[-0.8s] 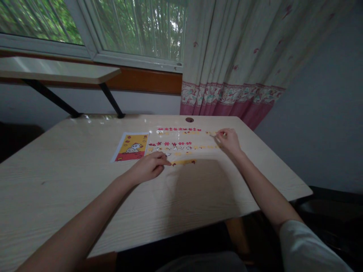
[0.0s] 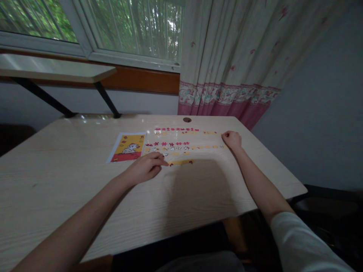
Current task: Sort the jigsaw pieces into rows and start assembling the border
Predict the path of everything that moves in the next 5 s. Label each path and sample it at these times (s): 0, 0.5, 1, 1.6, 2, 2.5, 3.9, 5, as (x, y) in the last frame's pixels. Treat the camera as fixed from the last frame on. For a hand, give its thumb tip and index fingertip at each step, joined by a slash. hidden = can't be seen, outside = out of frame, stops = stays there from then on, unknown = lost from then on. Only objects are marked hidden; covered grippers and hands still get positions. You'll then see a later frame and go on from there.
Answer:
yellow jigsaw piece with red patch: (185, 133) (185, 133) (185, 133) (185, 133) (185, 133) (186, 133) (173, 157) (172, 166)
left hand: (158, 166)/(168, 167) (158, 166)/(169, 167) (157, 166)/(168, 167) (157, 167)/(168, 167) (157, 167)/(168, 167) (157, 167)/(169, 167) (169, 160)/(169, 163) (160, 169)/(169, 169)
right hand: (224, 135)/(225, 136) (215, 134)/(216, 135) (196, 133)/(196, 133) (184, 136)/(183, 134) (188, 135)/(187, 132) (189, 136)/(186, 133) (181, 158)/(179, 158) (176, 168)/(176, 168)

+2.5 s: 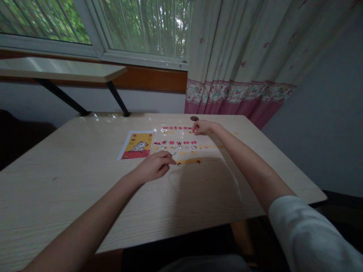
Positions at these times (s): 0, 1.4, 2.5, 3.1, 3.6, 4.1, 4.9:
yellow jigsaw piece with red patch: (193, 131) (182, 156) (180, 165) stops
left hand: (165, 165)/(176, 165) (178, 158)/(177, 162) (168, 168)/(177, 168) stops
right hand: (196, 134)/(194, 132) (190, 157)/(187, 157) (184, 167)/(184, 166) (184, 168)/(181, 167) (196, 160)/(192, 159) (200, 161)/(199, 161) (200, 161)/(200, 162)

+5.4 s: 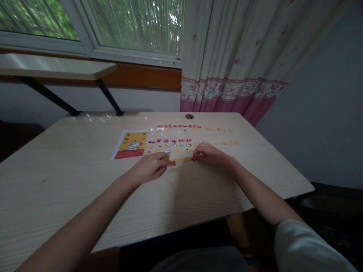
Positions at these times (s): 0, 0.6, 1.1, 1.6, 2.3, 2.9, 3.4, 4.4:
yellow jigsaw piece with red pattern: (207, 130) (207, 130) (207, 128) (194, 144) (183, 164) (183, 161) (193, 162) (193, 162)
left hand: (163, 166)/(174, 165) (163, 164)/(172, 161) (163, 164)/(172, 162) (170, 165)/(178, 165) (182, 167)/(183, 168) (180, 161)/(180, 164) (166, 157)/(168, 158) (167, 164)/(173, 163)
right hand: (195, 158)/(194, 159) (209, 131)/(208, 131) (208, 131)/(206, 129) (198, 144)/(196, 144) (186, 166)/(186, 165) (189, 164)/(187, 162) (198, 163)/(197, 161) (198, 165)/(194, 162)

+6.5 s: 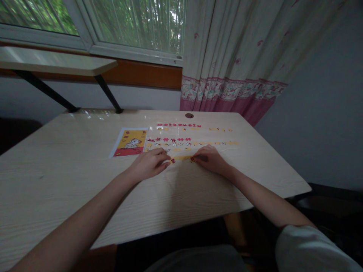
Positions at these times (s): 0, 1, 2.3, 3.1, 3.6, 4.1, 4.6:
yellow jigsaw piece with dark mark: (230, 131) (230, 131) (230, 131) (230, 131) (230, 131) (230, 131) (194, 148)
left hand: (168, 163)/(171, 160) (166, 161)/(170, 159) (166, 161)/(170, 160) (166, 161)/(170, 161) (166, 162)/(171, 161) (167, 162)/(172, 161) (178, 166)/(181, 166)
right hand: (195, 160)/(194, 159) (207, 143)/(205, 143) (186, 131)/(183, 130) (161, 131)/(162, 130) (211, 128)/(210, 127) (229, 131)/(231, 132) (195, 151)/(193, 149)

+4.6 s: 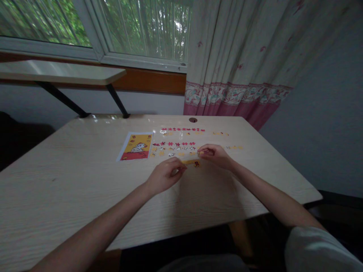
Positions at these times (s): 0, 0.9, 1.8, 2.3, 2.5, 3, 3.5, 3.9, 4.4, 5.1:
yellow jigsaw piece with dark mark: (199, 153) (187, 164) (198, 157) (198, 168) stops
left hand: (182, 170)/(186, 170) (183, 164)/(182, 168) (172, 163)/(174, 162) (170, 164)/(173, 163) (171, 164)/(173, 163) (171, 165)/(173, 163) (171, 165)/(174, 164) (171, 165)/(174, 164) (171, 165)/(174, 164) (152, 150)/(153, 148)
right hand: (200, 155)/(197, 153) (191, 167)/(189, 163) (201, 161)/(201, 157) (201, 171)/(202, 167) (202, 172)/(202, 168) (203, 172)/(199, 166) (203, 171)/(199, 169) (202, 168)/(199, 167) (201, 171)/(198, 170) (201, 171)/(197, 170)

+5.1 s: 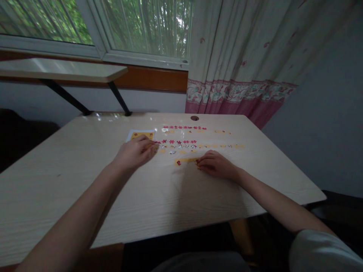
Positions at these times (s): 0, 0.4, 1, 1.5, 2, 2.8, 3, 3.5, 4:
left hand: (153, 147)/(155, 146) (127, 143)/(127, 137) (127, 144)/(130, 139) (124, 143)/(129, 139) stops

